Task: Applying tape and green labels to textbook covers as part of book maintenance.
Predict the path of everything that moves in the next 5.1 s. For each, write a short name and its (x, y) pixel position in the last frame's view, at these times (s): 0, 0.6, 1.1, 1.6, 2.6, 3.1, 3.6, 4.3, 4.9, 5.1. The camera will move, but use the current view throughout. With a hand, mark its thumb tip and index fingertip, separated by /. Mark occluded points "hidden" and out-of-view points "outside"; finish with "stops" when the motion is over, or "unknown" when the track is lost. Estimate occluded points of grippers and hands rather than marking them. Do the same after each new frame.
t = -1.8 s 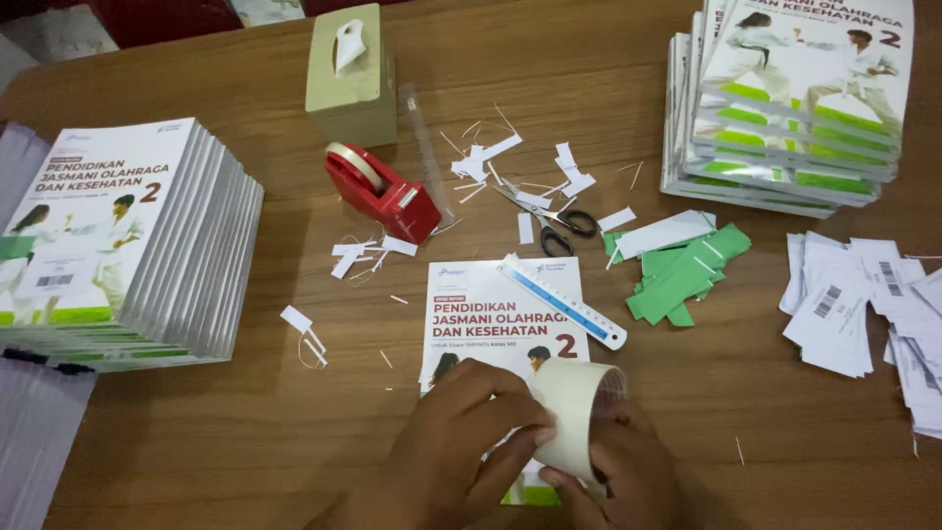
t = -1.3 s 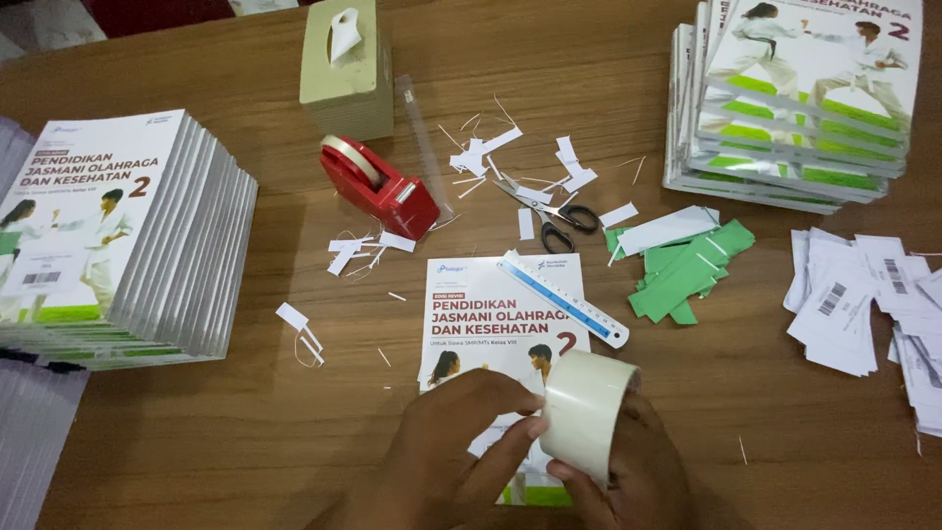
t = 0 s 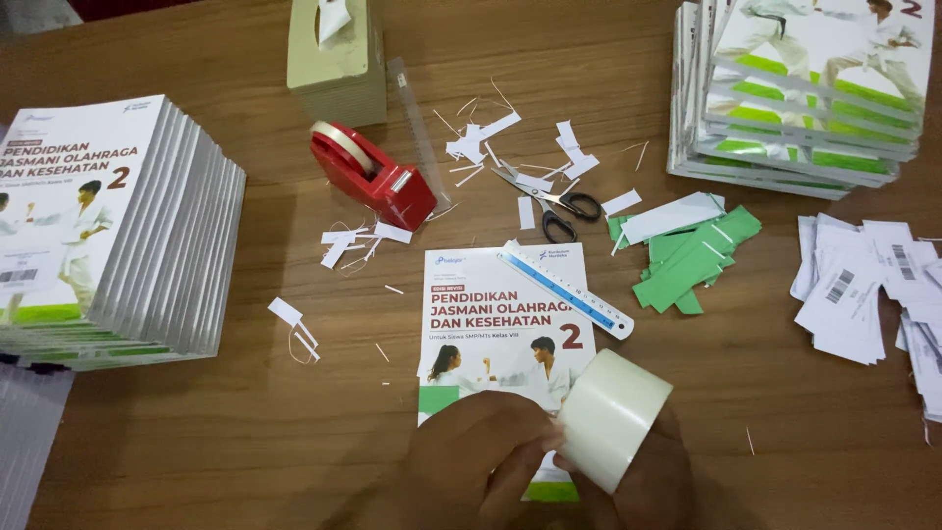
roll of clear packing tape: (611, 418) (587, 428) (597, 423) (597, 424) (565, 424) (570, 415) (568, 412) (558, 434) (587, 450) (590, 457)
left hand: (544, 447)/(552, 432) (521, 444)/(524, 439) (532, 443)/(533, 438) (539, 443)/(550, 438) (533, 450)/(537, 442) (557, 510)/(560, 503) (546, 509)/(541, 502) (454, 511)/(448, 501) (447, 463)/(450, 437) (447, 459)/(445, 453)
right hand: (563, 473)/(570, 419) (555, 478)/(546, 442) (561, 478)/(554, 437) (564, 473)/(551, 442) (562, 494)/(545, 454) (578, 471)/(573, 446) (575, 452)/(573, 432) (552, 496)/(548, 470) (574, 527)/(581, 481) outside/(595, 458)

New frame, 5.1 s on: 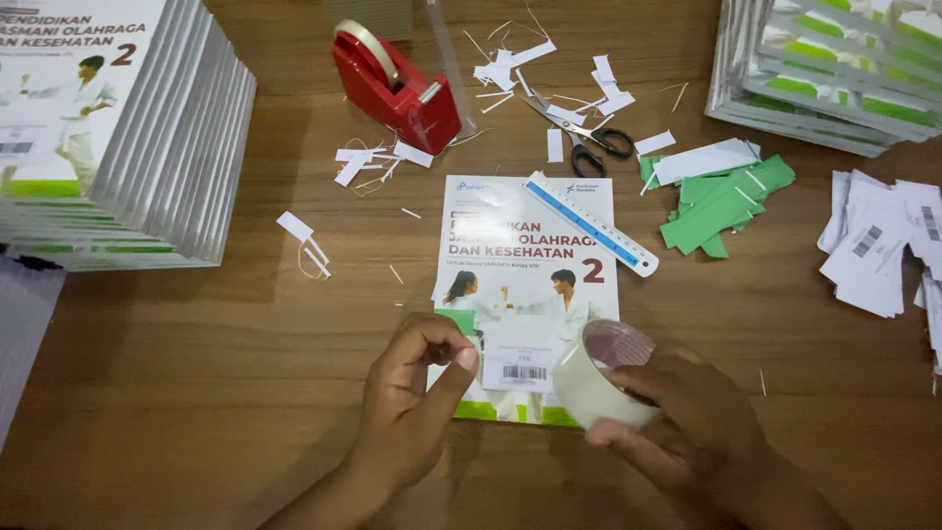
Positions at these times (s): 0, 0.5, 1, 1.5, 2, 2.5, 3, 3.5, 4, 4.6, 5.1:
roll of clear packing tape: (606, 374) (624, 385) (639, 377) (654, 387) (654, 390) (644, 377) (649, 394) (637, 392) (633, 390) (626, 380) (626, 388)
left hand: (469, 361)/(467, 356) (472, 347)/(465, 296) (480, 354)/(474, 349) (482, 352)/(484, 352) (485, 361)/(471, 319) (485, 357)/(471, 316) (487, 360)/(474, 319) (487, 370)/(478, 332) (485, 370)/(494, 337) (578, 436)/(528, 344) (576, 448)/(518, 347)
right hand: (597, 444)/(611, 376) (614, 467)/(616, 355) (645, 453)/(635, 357) (661, 457)/(657, 363) (663, 453)/(625, 369) (638, 430)/(611, 346) (639, 447)/(615, 361) (624, 444)/(609, 360) (617, 435)/(603, 356) (611, 427)/(598, 352) (612, 446)/(602, 360)

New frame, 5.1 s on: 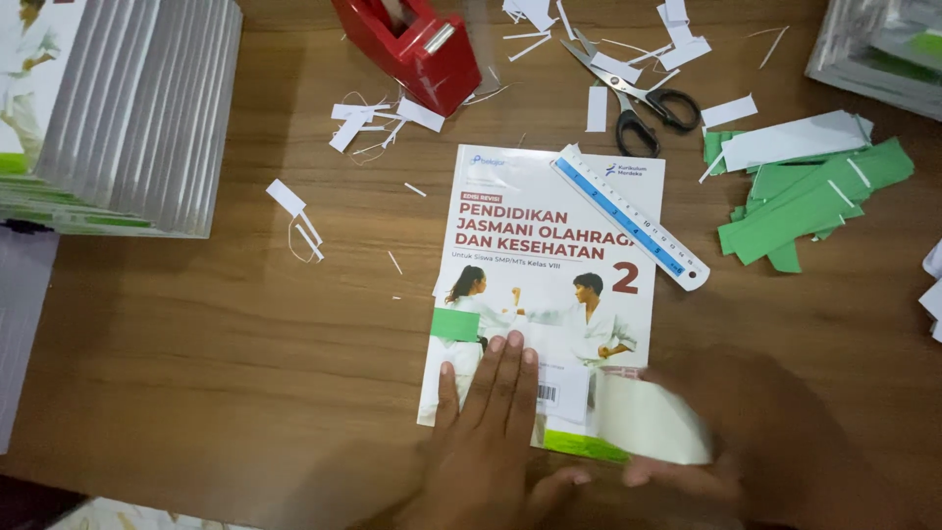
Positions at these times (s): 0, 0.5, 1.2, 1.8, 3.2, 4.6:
roll of clear packing tape: (653, 418) (663, 419) (666, 418) (676, 419) (704, 404) (699, 370)
black-handled scissors: (634, 97) (634, 97) (634, 97) (634, 97) (627, 82) (653, 501)
left hand: (588, 479)/(530, 358) (588, 484)/(530, 362) (631, 496)/(555, 352) outside/(595, 361) (631, 417)/(637, 350) (630, 363)/(633, 356)
right hand: (629, 484)/(628, 379) (636, 473)/(640, 384) (638, 471)/(636, 376) (643, 467)/(653, 374) (669, 108)/(670, 98) outside

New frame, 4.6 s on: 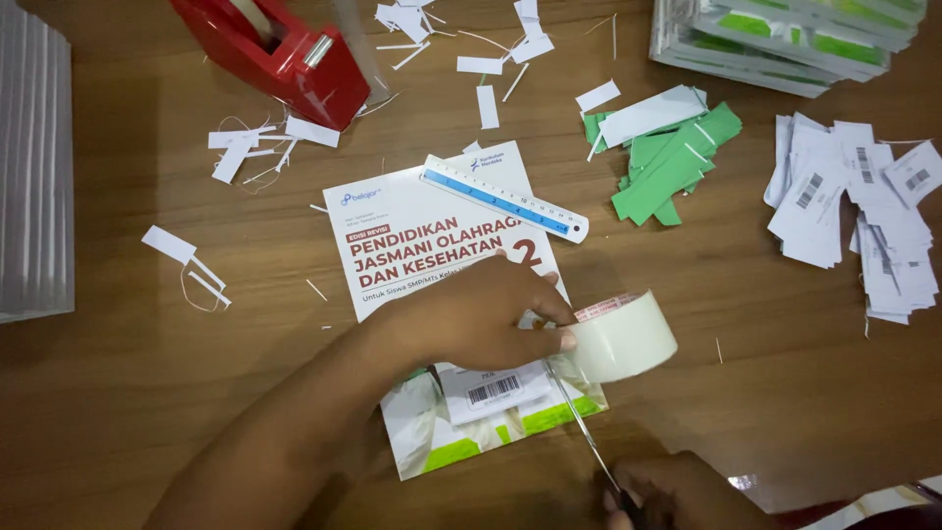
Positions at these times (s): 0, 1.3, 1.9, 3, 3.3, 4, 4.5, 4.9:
roll of clear packing tape: (620, 336) (618, 334) (620, 335) (475, 257) stops
black-handled scissors: (603, 464) (585, 451) (590, 455) (585, 442) (624, 417) (461, 214) (466, 180) (466, 180)
textbook with green label and barcode: (465, 306) (465, 306) (465, 306) (465, 306) (459, 308) (427, 323) stops
left hand: (560, 344)/(562, 335) (556, 340)/(555, 336) (561, 342)/(558, 341) (476, 346)/(457, 266) (452, 341)/(402, 254) outside/(433, 423) (461, 517)/(435, 415) (464, 514)/(434, 415)
right hand: (620, 490)/(615, 516) (582, 490)/(593, 505) (586, 494)/(605, 511) (585, 486)/(591, 500) (640, 472)/(623, 458) (488, 264)/(518, 235) (442, 515)/(450, 399) (500, 455)/(517, 362)

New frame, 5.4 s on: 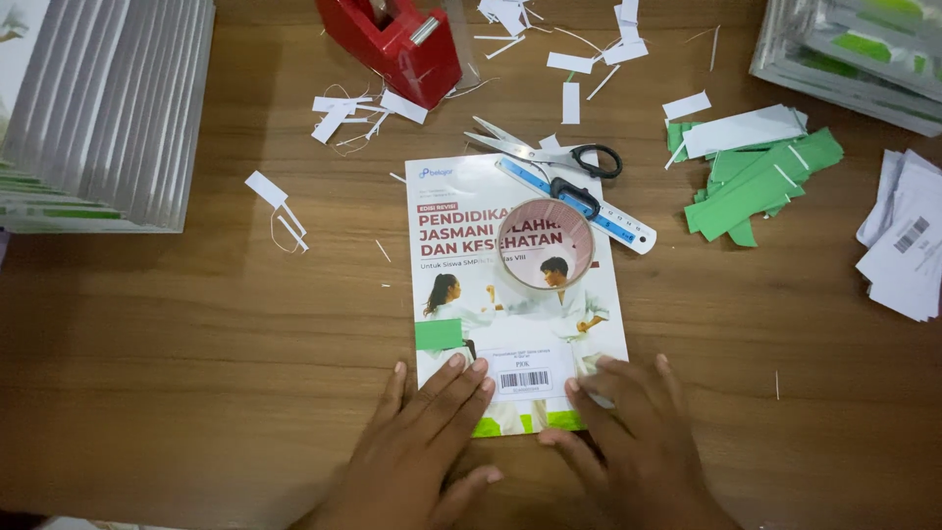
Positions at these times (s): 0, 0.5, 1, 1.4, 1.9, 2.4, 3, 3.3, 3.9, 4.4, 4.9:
roll of clear packing tape: (545, 246) (545, 246) (530, 262) (524, 340) (516, 391) (543, 394) (550, 414) (557, 415) (583, 402) (592, 407) (601, 402)
left hand: (501, 477)/(490, 384) (454, 432)/(460, 380) (423, 395)/(415, 324) (485, 368)/(481, 325) (476, 383)/(470, 380) (475, 457)/(457, 460) (470, 464)/(457, 460) (417, 397)/(418, 396) (437, 378)/(438, 359) (440, 385)/(445, 378) (428, 374)/(430, 369)
right hand: (543, 444)/(565, 391) (583, 393)/(588, 369) (534, 327)/(531, 295) (527, 414)/(521, 379) (521, 451)/(510, 396) (527, 435)/(542, 422) (547, 452)/(544, 388) (544, 516)/(549, 415) (569, 467)/(561, 379) (583, 471)/(570, 381) (629, 470)/(611, 385)

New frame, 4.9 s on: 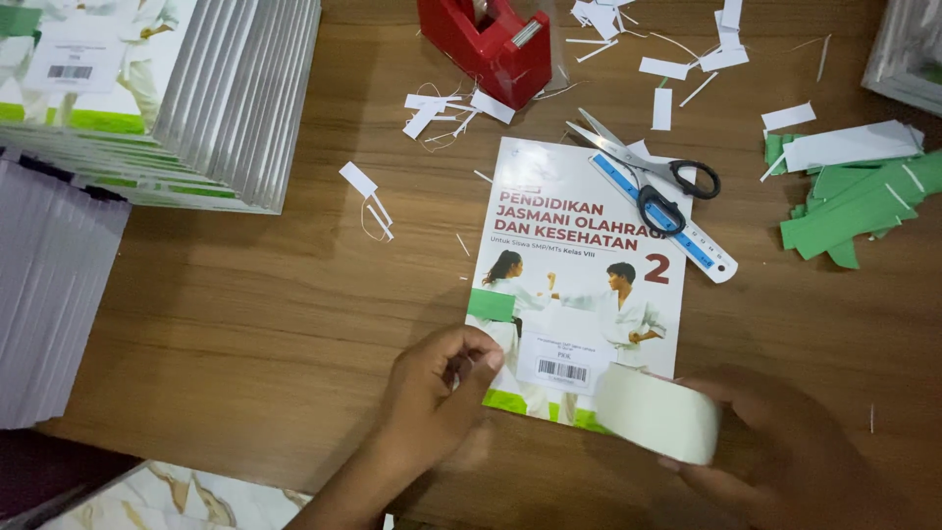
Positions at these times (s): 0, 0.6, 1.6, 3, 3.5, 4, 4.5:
roll of clear packing tape: (658, 414) (674, 409) (672, 406) (693, 419) (692, 409) (710, 366) (719, 376)
left hand: (493, 364)/(495, 359) (509, 375)/(494, 314) (516, 378)/(507, 341) (587, 487)/(580, 353) (637, 499)/(596, 349) (665, 474)/(596, 328) (651, 392)/(671, 329)
right hand: (685, 486)/(673, 397) (680, 468)/(668, 379) (663, 457)/(668, 376) (677, 476)/(665, 375) (686, 492)/(671, 362) (713, 416)/(711, 323) (722, 276)/(714, 246)

